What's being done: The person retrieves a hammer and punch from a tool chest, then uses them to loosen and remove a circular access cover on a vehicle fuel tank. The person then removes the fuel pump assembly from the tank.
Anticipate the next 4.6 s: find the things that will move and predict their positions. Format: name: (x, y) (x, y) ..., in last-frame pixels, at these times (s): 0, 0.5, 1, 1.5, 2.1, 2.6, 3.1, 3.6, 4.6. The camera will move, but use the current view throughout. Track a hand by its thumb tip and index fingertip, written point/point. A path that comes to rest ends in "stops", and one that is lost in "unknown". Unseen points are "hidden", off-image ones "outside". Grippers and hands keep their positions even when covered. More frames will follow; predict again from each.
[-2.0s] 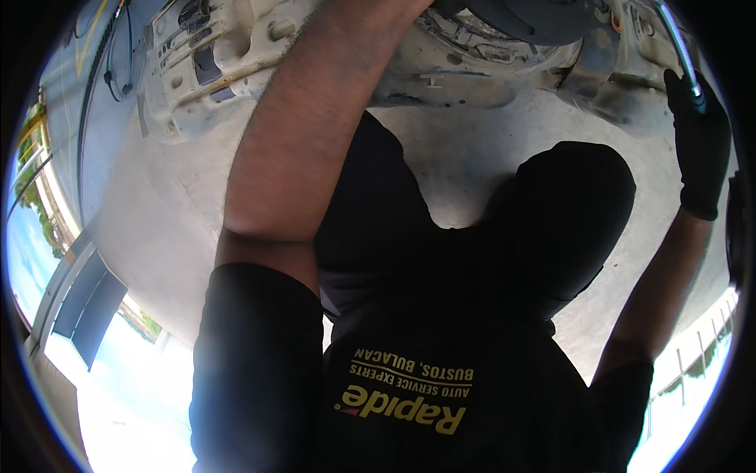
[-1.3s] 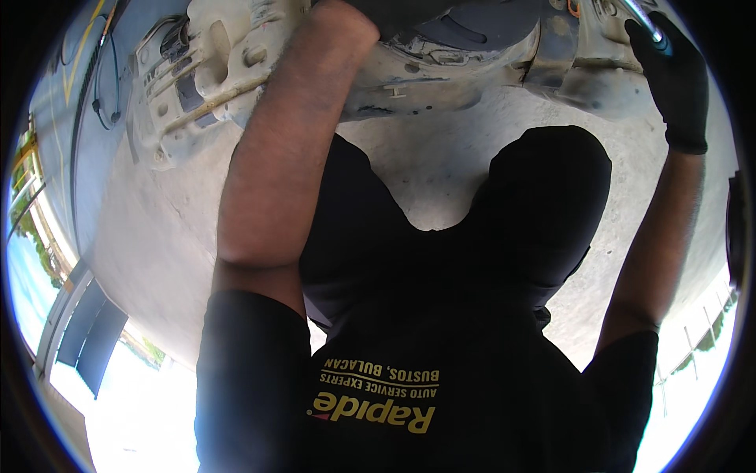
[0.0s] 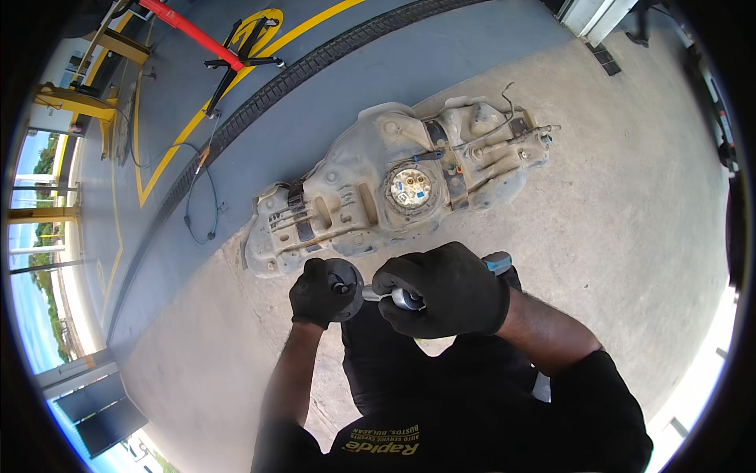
ratchet wrench with blue grip: (446, 281) (588, 387) (423, 329) (212, 298) (177, 345) (112, 227) (101, 190) (108, 129) (131, 53)
round black lock ring tool: (341, 290) (333, 464) (245, 414) hidden hidden hidden (91, 249) (88, 183) (102, 86)
left hand: (351, 288)/(327, 265) (331, 453)/(319, 458) (230, 376)/(235, 380) (185, 398)/(193, 404) (112, 302)/(120, 307) (97, 284)/(104, 292) (89, 244)/(92, 252) (87, 177)/(90, 184) (100, 86)/(102, 87)
right hand: (395, 305)/(394, 283) (579, 386)/(580, 395) (395, 331)/(410, 309) (186, 300)/(191, 281) (172, 336)/(176, 333) (110, 215)/(114, 204) (101, 187)/(105, 181) (108, 126)/(113, 121) (130, 54)/(134, 52)

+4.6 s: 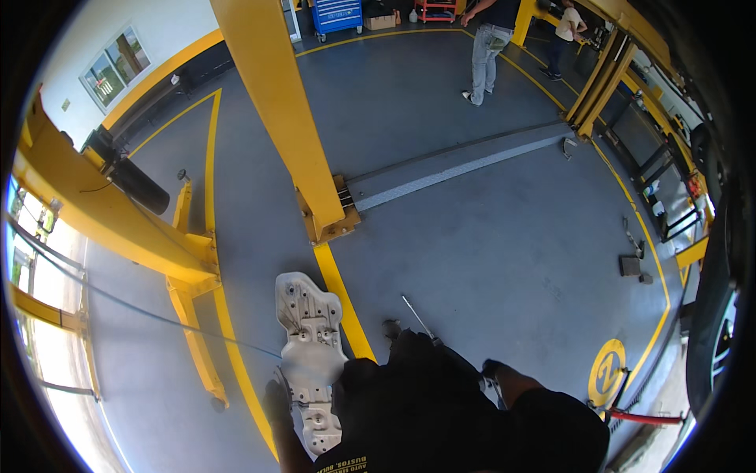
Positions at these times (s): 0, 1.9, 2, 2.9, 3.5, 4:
ratchet wrench with blue grip: (491, 385) hidden hidden (340, 32) (353, 26) (351, 23)
round black lock ring tool: (281, 384) (219, 95) (221, 91) (288, 44) (323, 20) (333, 16)
left hand: (272, 383)/(275, 380) (222, 89)/(220, 95) (225, 87)/(222, 92) (293, 42)/(289, 45) (324, 20)/(320, 19) (332, 16)/(331, 16)
right hand: (478, 378)/(482, 373) (271, 92)/(274, 95) (273, 90)/(275, 93) (344, 29)/(345, 31) (353, 24)/(355, 25) (352, 23)/(353, 23)

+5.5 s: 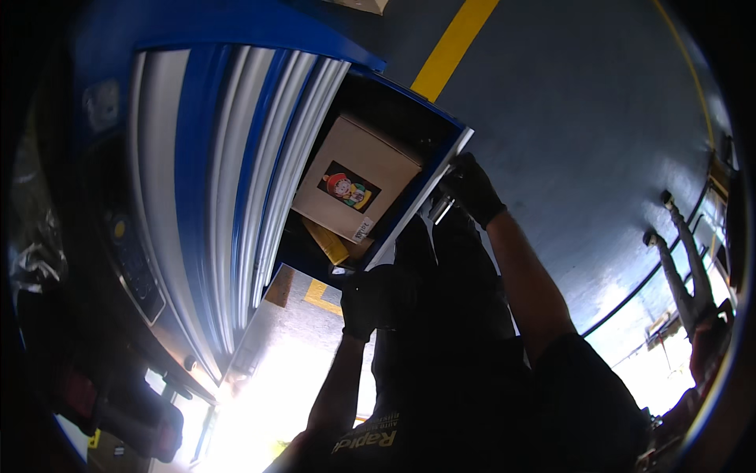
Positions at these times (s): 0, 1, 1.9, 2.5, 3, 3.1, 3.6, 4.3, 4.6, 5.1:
ratchet wrench with blue grip: (442, 209) (421, 175) (460, 201) (456, 201) (405, 210) (392, 213) (378, 319) outside (339, 414) (314, 419)
round black lock ring tool: (387, 296) (377, 205) (375, 104) hidden hidden hidden hidden hidden hidden hidden
wooden-handled hammer: hidden hidden hidden hidden hidden hidden hidden (337, 329) (337, 329) (342, 315)
black bit set holder: hidden hidden hidden hidden hidden hidden hidden (268, 340) (268, 340) (272, 316)
blue drawer with cardboard box: (372, 177) (315, 147) (315, 147) (315, 147) hidden hidden hidden hidden hidden hidden
deep blue drawer with black printed cover: hidden (365, 155) (398, 170) (390, 178) (385, 166) (370, 161) hidden hidden hidden hidden
blue drawer with hand tools: hidden hidden hidden hidden hidden hidden (271, 220) (379, 226) (373, 255) (363, 289)
left hand: (383, 289)/(370, 273) (382, 202)/(365, 182) (388, 101)/(360, 83) (390, 241)/(386, 235) (402, 230)/(401, 232) (376, 223)/(377, 228) (271, 267)/(272, 263) (401, 309)/(416, 302) (406, 332)/(411, 324) (291, 278)/(280, 269)
right hand: (440, 177)/(443, 166) (407, 163)/(409, 154) (452, 190)/(454, 178) (453, 189)/(453, 185) (409, 179)/(409, 176) (403, 175)/(405, 169) (531, 276)/(543, 279) (385, 313)/(384, 302) (338, 253)/(340, 246) (395, 297)/(369, 274)

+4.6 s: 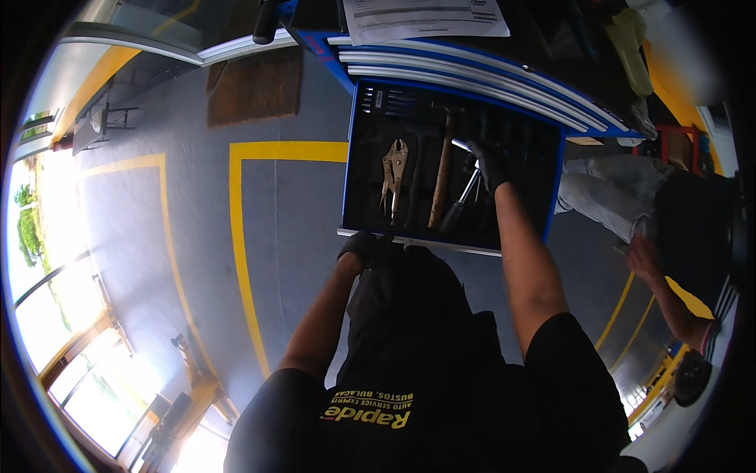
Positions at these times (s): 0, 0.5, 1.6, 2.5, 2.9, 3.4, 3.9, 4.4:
ratchet wrench with blue grip: (467, 189) (486, 166) stops
wooden-handled hammer: (443, 166) (445, 163) (505, 179) (515, 170) (508, 170) (491, 173) (481, 180) (482, 197)
black bit set holder: (385, 102) (392, 101) (431, 184) (453, 173) (449, 175) (434, 183) (439, 178) (429, 221)
left hand: (393, 231)/(387, 233) (405, 112)/(402, 100) (429, 163)/(440, 156) (458, 179)/(456, 167) (458, 178)/(450, 163) (449, 169)/(441, 160) (397, 108)/(399, 110) (417, 205)/(424, 196)
right hand: (472, 146)/(473, 147) (433, 201)/(450, 173) (460, 212)/(468, 214) (458, 198)/(466, 187) (456, 200)/(460, 191) (446, 198)/(458, 179) (431, 209)/(437, 212) (443, 206)/(455, 203)

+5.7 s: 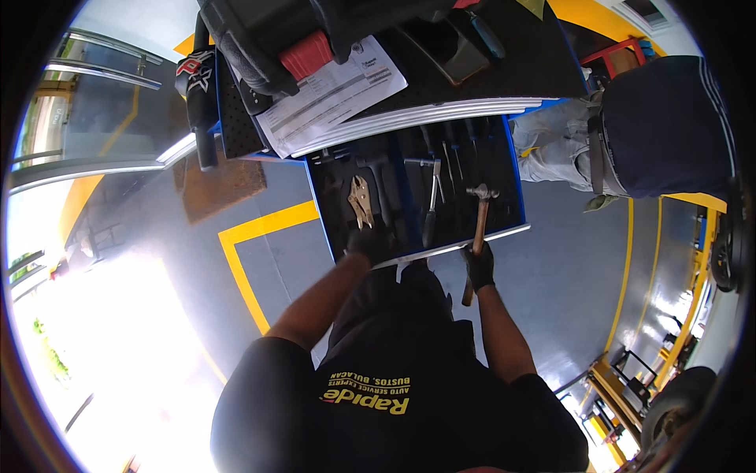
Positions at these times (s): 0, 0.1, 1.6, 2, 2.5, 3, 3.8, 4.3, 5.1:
ratchet wrench with blue grip: (433, 199) (433, 199) (502, 131) (569, 82) hidden hidden hidden hidden hidden
wooden-handled hammer: (478, 236) (478, 235) (477, 212) (501, 259) (413, 389) (352, 449) (238, 402) (267, 454) outside
blue drawer with hand tools: (419, 193) (419, 193) (462, 189) (479, 182) hidden hidden hidden hidden hidden
left hand: (376, 220)/(370, 208) (398, 253)/(393, 241) (501, 174)/(482, 169) (553, 94)/(538, 68) (545, 117)/(545, 74) outside outside outside outside
right hand: (463, 249)/(470, 246) (463, 247)/(470, 246) (464, 211)/(471, 203) (491, 263)/(495, 260) (410, 380)/(407, 383) (340, 446)/(337, 446) (243, 404)/(241, 400) (251, 421)/(251, 419) outside

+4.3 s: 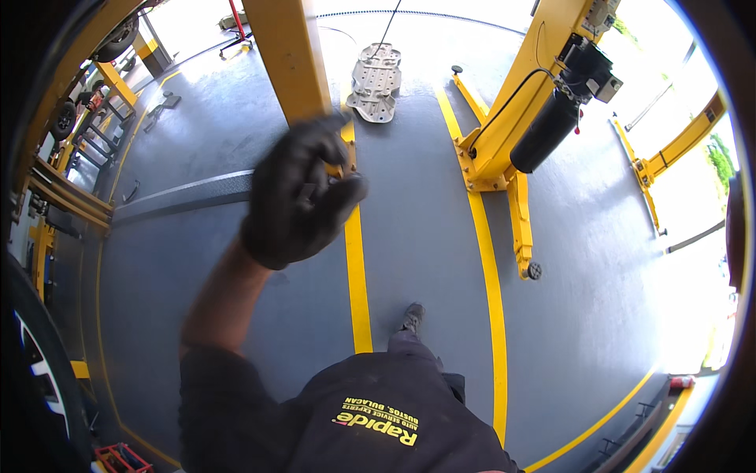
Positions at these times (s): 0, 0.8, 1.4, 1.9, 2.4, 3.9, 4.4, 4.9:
wooden-handled hammer: (452, 334) (467, 75) (435, 23) outside outside outside outside outside
small steel punch: hidden hidden (344, 21) (356, 1) hidden outside (252, 0) hidden
left hand: (362, 193)/(357, 166) (370, 98)/(366, 101) (346, 20)/(342, 22) (359, 1)/(357, 4) (358, 10)/(357, 13) outside outside/(253, 0) (249, 15)/(249, 16)
right hand: (440, 412)/(437, 414) (463, 76)/(463, 77) (431, 22)/(431, 23) (420, 22)/(421, 22) outside outside outside outside

